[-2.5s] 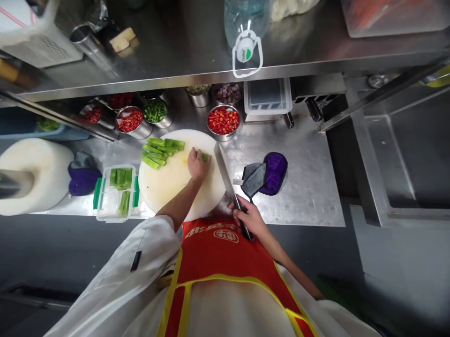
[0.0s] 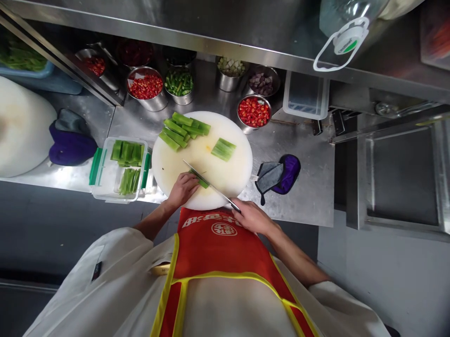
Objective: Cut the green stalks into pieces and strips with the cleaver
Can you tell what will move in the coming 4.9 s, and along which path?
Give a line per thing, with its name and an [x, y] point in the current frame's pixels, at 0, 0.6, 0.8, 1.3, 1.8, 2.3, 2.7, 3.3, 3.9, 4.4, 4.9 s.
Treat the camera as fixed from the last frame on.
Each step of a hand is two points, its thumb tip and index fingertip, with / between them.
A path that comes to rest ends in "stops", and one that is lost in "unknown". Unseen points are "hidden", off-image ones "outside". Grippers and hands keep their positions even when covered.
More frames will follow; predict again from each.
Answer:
steel cleaver with black handle: [211, 185] [207, 187] [209, 188] [206, 183] [205, 181] [201, 177] [202, 180] [200, 176] [205, 183] [200, 178] [205, 184]
right hand: [233, 211]/[225, 203] [232, 214]/[225, 206] [233, 216]/[227, 209] [229, 210]/[225, 205] [231, 212]/[226, 205] [225, 206]/[221, 201] [229, 209]/[224, 204] [225, 206]/[221, 201] [230, 211]/[227, 208] [227, 207]/[225, 206] [233, 212]/[230, 209]

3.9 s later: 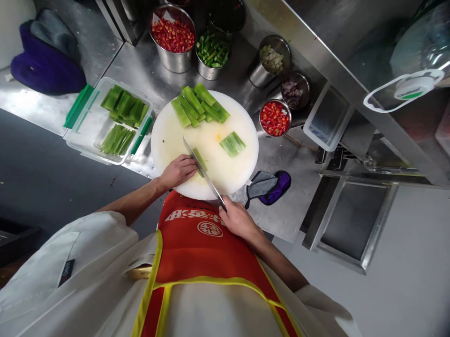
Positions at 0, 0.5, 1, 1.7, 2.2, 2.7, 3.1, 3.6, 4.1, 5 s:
steel cleaver with black handle: [203, 171] [200, 164] [203, 172] [200, 162] [197, 171] [185, 184] [193, 210] [210, 209] [203, 204] [199, 197]
left hand: [196, 171]/[200, 170] [194, 170]/[198, 170] [195, 170]/[198, 170] [195, 169]/[199, 169] [189, 178]/[193, 171] [194, 162]/[195, 161] [192, 163]/[202, 158] [196, 162]/[201, 156] [195, 166]/[199, 164] [197, 168]/[202, 162]
right hand: [220, 207]/[217, 202] [219, 202]/[217, 201] [223, 208]/[220, 205] [217, 198]/[213, 195] [215, 209]/[205, 194] [205, 215]/[193, 205] [214, 259]/[201, 241] [189, 257]/[197, 238] [180, 242]/[191, 222] [174, 238]/[184, 219]

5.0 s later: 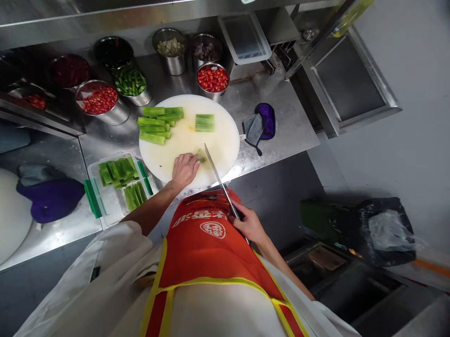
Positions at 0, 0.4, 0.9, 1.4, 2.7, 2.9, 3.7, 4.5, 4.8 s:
steel cleaver with black handle: [219, 178] [219, 176] [214, 177] [231, 171] [230, 161] [230, 160] [230, 160] [231, 159] [236, 158]
green stalk piece: [198, 159] [196, 160] [193, 163] [202, 149] [205, 131] [205, 132] [203, 133] stops
left hand: [198, 162]/[198, 156] [200, 159]/[197, 158] [167, 147]/[180, 150] [197, 152]/[202, 150] [217, 143]/[211, 127] stops
right hand: [230, 217]/[225, 201] [227, 216]/[224, 199] [227, 217]/[222, 201] [238, 210]/[234, 193] [237, 198]/[234, 183] [237, 198]/[234, 183] [237, 198]/[234, 183] [238, 195]/[236, 180] [243, 185]/[239, 180]

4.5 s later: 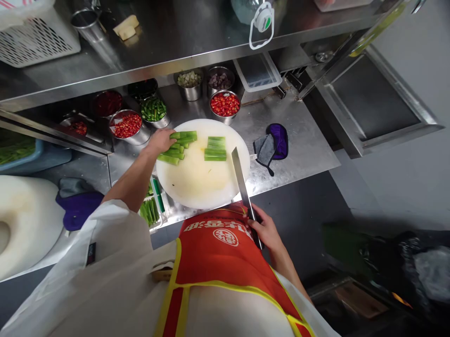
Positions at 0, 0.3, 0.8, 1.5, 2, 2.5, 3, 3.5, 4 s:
steel cleaver with black handle: [241, 181] [247, 180] [223, 188] [221, 188] [215, 187] [222, 189] [217, 186] stops
green stalk piece: hidden [196, 163] [209, 188] [209, 186] stops
right hand: [248, 219]/[247, 202] [254, 209]/[249, 203] [252, 203]/[244, 199] [254, 207]/[248, 206] [245, 203]/[243, 204] [253, 208]/[249, 207] [248, 205]/[242, 203] stops

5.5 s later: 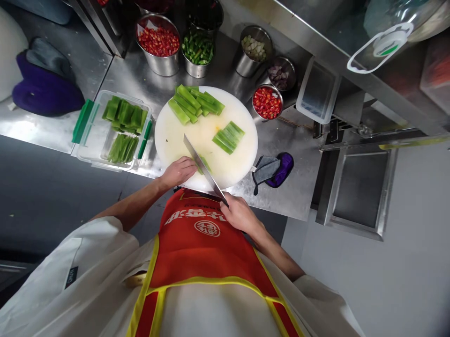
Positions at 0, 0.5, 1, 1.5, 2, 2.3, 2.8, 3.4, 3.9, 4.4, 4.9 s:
steel cleaver with black handle: [204, 168] [204, 171] [202, 169] [210, 164] [205, 182] [196, 189] [197, 208] [213, 198] [212, 196] [208, 189] [205, 187]
left hand: [196, 171]/[199, 170] [196, 171]/[199, 170] [196, 171]/[199, 170] [194, 172]/[199, 170] [194, 173]/[199, 158] [195, 171]/[202, 161] [194, 164]/[202, 162] [192, 162]/[202, 159] [192, 163]/[199, 161] [198, 167]/[205, 155] [191, 161]/[198, 152]
right hand: [222, 202]/[219, 201] [224, 205]/[221, 203] [221, 202]/[218, 200] [226, 208]/[219, 191] [220, 215]/[207, 199] [216, 220]/[203, 207] [206, 263]/[197, 241] [192, 249]/[202, 229] [192, 242]/[201, 222] [186, 232]/[196, 213] [181, 230]/[192, 210]

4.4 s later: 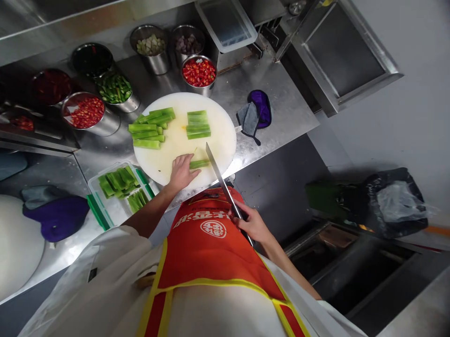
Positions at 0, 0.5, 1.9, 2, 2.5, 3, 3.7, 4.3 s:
steel cleaver with black handle: [219, 176] [216, 177] [230, 167] [232, 167] [233, 166] [236, 158] [237, 111] [219, 100]
green stalk piece: [199, 164] [192, 165] [203, 137] [205, 134] [210, 127] [215, 124] [227, 90] [228, 82]
left hand: [199, 169]/[195, 156] [190, 170]/[189, 158] [199, 146]/[200, 140] [199, 143]/[199, 137] [214, 145]/[205, 130] [213, 148]/[204, 133] [212, 132]/[190, 131] [209, 132]/[186, 132]
right hand: [232, 219]/[227, 200] [227, 220]/[222, 201] [237, 209]/[235, 192] [239, 208]/[237, 191] [243, 206]/[238, 190] [251, 197]/[244, 185] [270, 126]/[255, 123] [246, 101]/[243, 105]

